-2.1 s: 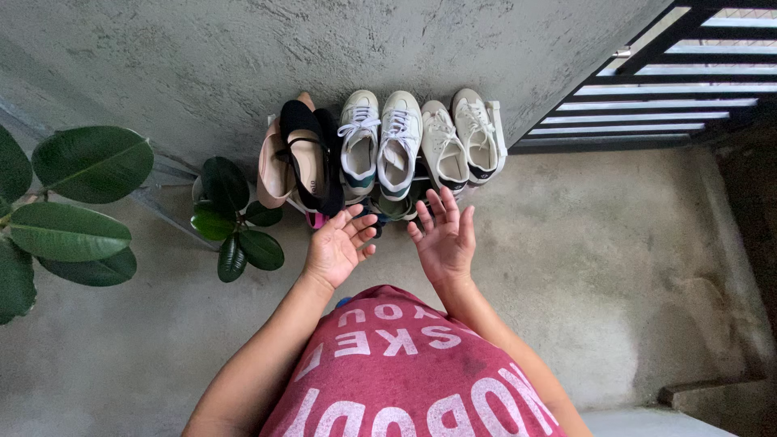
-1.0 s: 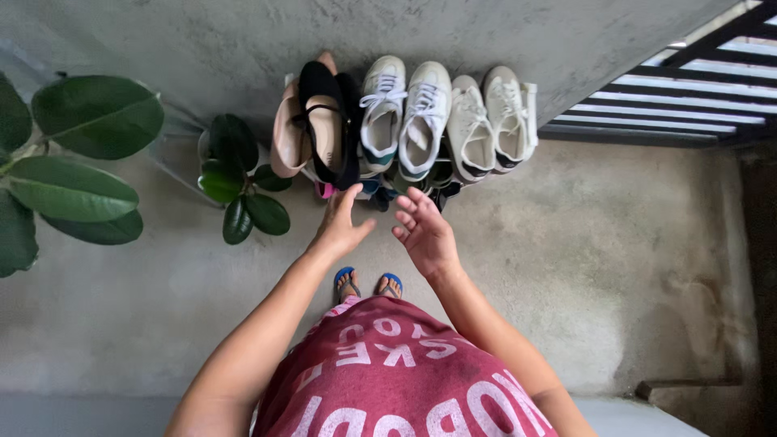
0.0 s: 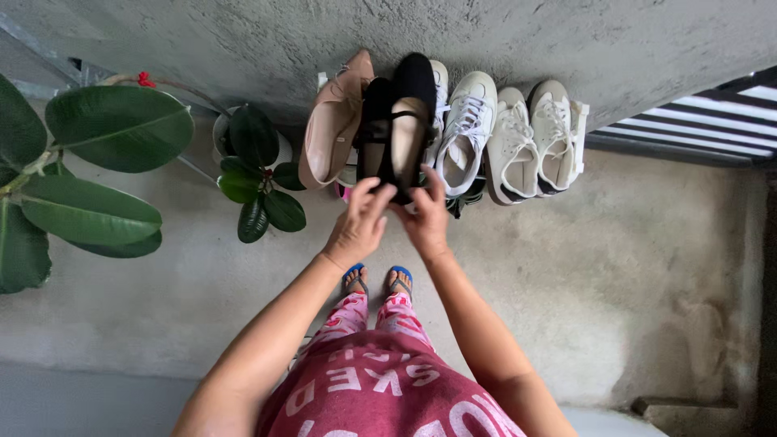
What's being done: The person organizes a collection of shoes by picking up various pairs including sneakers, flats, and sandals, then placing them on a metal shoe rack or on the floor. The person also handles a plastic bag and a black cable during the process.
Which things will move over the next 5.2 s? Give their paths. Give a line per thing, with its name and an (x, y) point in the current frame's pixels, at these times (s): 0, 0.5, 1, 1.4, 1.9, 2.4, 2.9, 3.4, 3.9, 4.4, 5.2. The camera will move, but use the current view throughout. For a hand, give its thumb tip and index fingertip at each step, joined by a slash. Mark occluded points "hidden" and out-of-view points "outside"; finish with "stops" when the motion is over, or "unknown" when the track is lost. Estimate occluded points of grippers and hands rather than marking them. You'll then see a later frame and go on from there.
black Mary Jane flat: (409, 125) (450, 194) (362, 243) (292, 273) (261, 290) (211, 276) stops
black Mary Jane flat: (374, 131) (369, 141) (329, 261) (291, 295) (266, 308) (236, 296) stops
beige pointed flat: (333, 121) (333, 121) (333, 121) (333, 121) (333, 121) (333, 121) (333, 121) (333, 121) (187, 195) (242, 284) (237, 261)
beige pointed flat: hidden hidden hidden hidden hidden hidden hidden hidden (218, 63) (155, 276) (226, 241)
left hand: (380, 219)/(386, 191) (375, 201)/(372, 193) (332, 291)/(321, 265) (321, 321)/(305, 300) (274, 303)/(259, 302) (231, 305)/(222, 302) (277, 253)/(272, 247) (248, 142)/(241, 125) (234, 229)/(227, 236) (263, 296)/(257, 273) (268, 249)/(269, 255)
right hand: (392, 204)/(404, 186) (436, 270)/(463, 249) (361, 320)/(324, 272) (310, 314)/(277, 297) (266, 297)/(252, 290) (247, 288)/(238, 282) (245, 230)/(239, 224) (311, 163)/(309, 158) (253, 153)/(233, 116) (269, 290)/(276, 280) (281, 242)/(279, 238)

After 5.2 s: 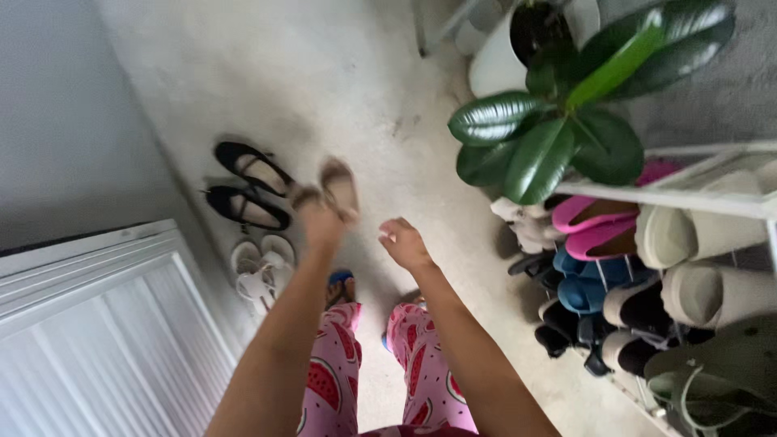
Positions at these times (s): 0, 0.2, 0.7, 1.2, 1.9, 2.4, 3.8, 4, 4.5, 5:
beige pointed flat: (307, 203) (291, 163) stops
beige pointed flat: (339, 188) (311, 136) stops
pair of white sneakers with green heels: outside outside outside outside (696, 398) (425, 261) (362, 155) stops
pair of cream sneakers with black heels: outside outside outside outside outside outside outside outside outside (740, 406)
left hand: (343, 215)/(334, 219) (339, 207)/(327, 186) (518, 309)/(512, 294) outside outside (441, 319)/(437, 275) (519, 302)/(531, 271) (585, 357)/(592, 333) outside outside
right hand: (381, 237)/(381, 229) (389, 241)/(390, 232) (539, 281)/(537, 271) outside outside (457, 295)/(467, 262) (557, 286)/(569, 275) (715, 386)/(740, 386) outside outside

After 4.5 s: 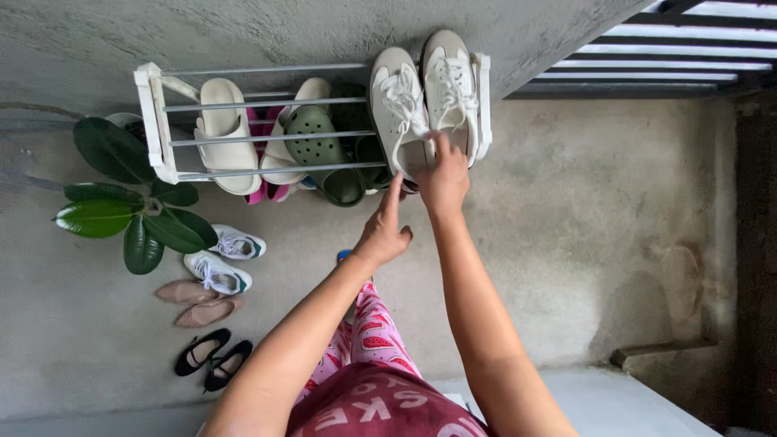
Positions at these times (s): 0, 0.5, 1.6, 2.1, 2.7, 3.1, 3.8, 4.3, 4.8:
pair of cream sneakers with black heels: (426, 107) (389, 169) (291, 359) (266, 338) (250, 323) stops
green clog: (323, 152) (323, 152) (323, 152) (323, 152) (323, 152) (341, 156) (327, 234) (303, 301) (290, 262)
green clog: (362, 140) (362, 140) (362, 140) (362, 140) (362, 140) (351, 152) (358, 202) (323, 273) (305, 242)
left hand: (409, 229)/(398, 170) (404, 265)/(394, 232) (290, 373)/(291, 363) (280, 346)/(268, 348) (282, 284)/(274, 277) (326, 233)/(322, 219) (343, 292)/(337, 287) (303, 310)/(297, 307) (301, 278)/(290, 265)
right hand: (420, 164)/(434, 134) (412, 214)/(421, 190) (268, 378)/(257, 378) (261, 346)/(246, 343) (269, 274)/(263, 268) (336, 207)/(341, 199) (342, 257)/(356, 226) (326, 273)/(321, 277) (312, 267)/(301, 264)

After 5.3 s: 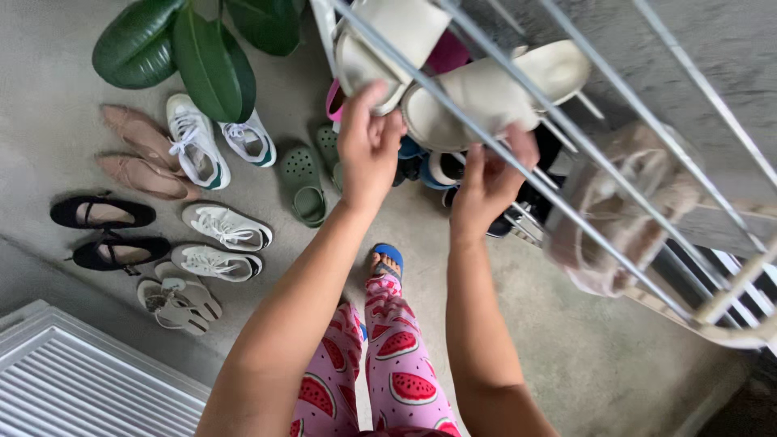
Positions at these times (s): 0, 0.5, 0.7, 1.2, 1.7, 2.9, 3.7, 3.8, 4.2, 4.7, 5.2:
cream slide sandal: (388, 46) (378, 117) (312, 193) (229, 284) (206, 340) hidden hidden hidden (243, 312) stops
cream slide sandal: (486, 97) (454, 141) (379, 210) (277, 281) (240, 305) hidden hidden (267, 271) stops
pair of pink loafers: (443, 55) (443, 55) (443, 55) (443, 55) (443, 55) (482, 9) (474, 19) (472, 65) (435, 248) (480, 257) (528, 239)
left hand: (396, 114)/(383, 86) (414, 202)/(383, 149) (336, 249)/(316, 226) (232, 282)/(237, 282) (196, 332)/(206, 330) (371, 136)/(394, 83) (393, 121)/(391, 107) (394, 154)/(396, 141) (361, 268)/(365, 238) (449, 302)/(455, 276) (485, 229)/(497, 216)
right hand: (475, 144)/(508, 128) (440, 199)/(451, 193) (372, 244)/(377, 234) (285, 288)/(284, 271) (252, 294)/(249, 283) (415, 171)/(420, 159) (414, 174)/(415, 160) (420, 178)/(420, 160) (376, 284)/(371, 220) (424, 286)/(421, 263) (493, 243)/(493, 245)

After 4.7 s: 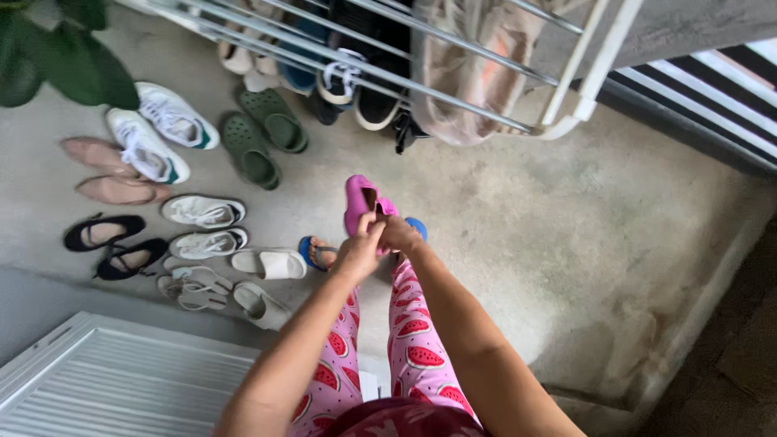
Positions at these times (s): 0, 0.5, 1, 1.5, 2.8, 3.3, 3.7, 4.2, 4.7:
pair of pink loafers: (368, 209) (473, 172) (469, 174) (461, 151) stops
pair of black slip-on sneakers: (364, 67) (364, 67) (364, 67) (364, 67) (346, 166) (477, 206) (488, 196) stops
white shoelace bundle: (344, 70) (344, 70) (344, 70) (344, 70) (336, 222) (410, 200) (442, 225) (391, 194) (342, 194)
left hand: (383, 251)/(382, 228) (409, 179)/(414, 164) (418, 190)/(426, 173) (366, 133)/(350, 117) (314, 214)/(319, 201) (415, 211)/(423, 200) (434, 230)/(441, 224) (355, 189)/(362, 178) (344, 208)/(337, 209)
right hand: (374, 244)/(370, 225) (453, 184)/(455, 186) (450, 187)/(463, 167) (380, 156)/(384, 128) (356, 222)/(372, 216) (447, 227)/(454, 229) (444, 229)/(455, 203) (412, 202)/(406, 199) (386, 183)/(395, 164)

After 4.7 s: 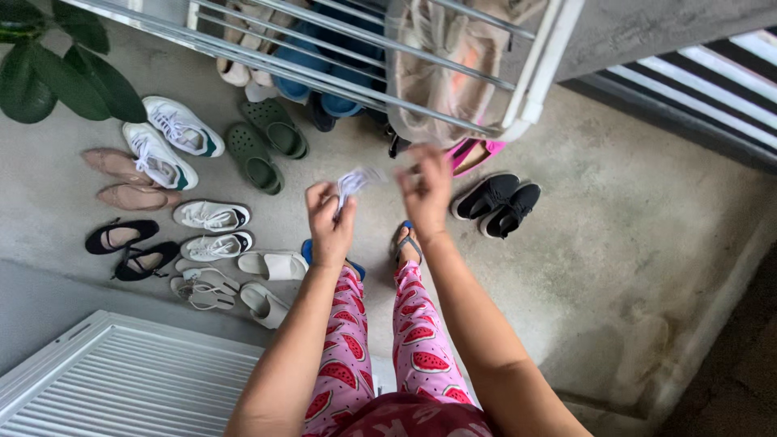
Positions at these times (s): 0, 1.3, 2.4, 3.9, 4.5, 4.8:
white shoelace bundle: (350, 186) (386, 222) (416, 234) (348, 218) (391, 198) (354, 201)
translucent plastic bag with footwear: (447, 70) (464, 217) (457, 291) stops
black strappy sandals: hidden (400, 99) (400, 99) (400, 99) (434, 115) (370, 188)
left hand: (352, 200)/(344, 202) (389, 229)/(388, 222) (444, 244)/(440, 238) (339, 215)/(340, 206) (394, 198)/(394, 177) (361, 194)/(356, 181)
right hand: (397, 174)/(408, 153) (429, 236)/(437, 237) (420, 254)/(422, 240) (431, 164)/(430, 153) (442, 155)/(450, 156) (387, 240)/(388, 234)

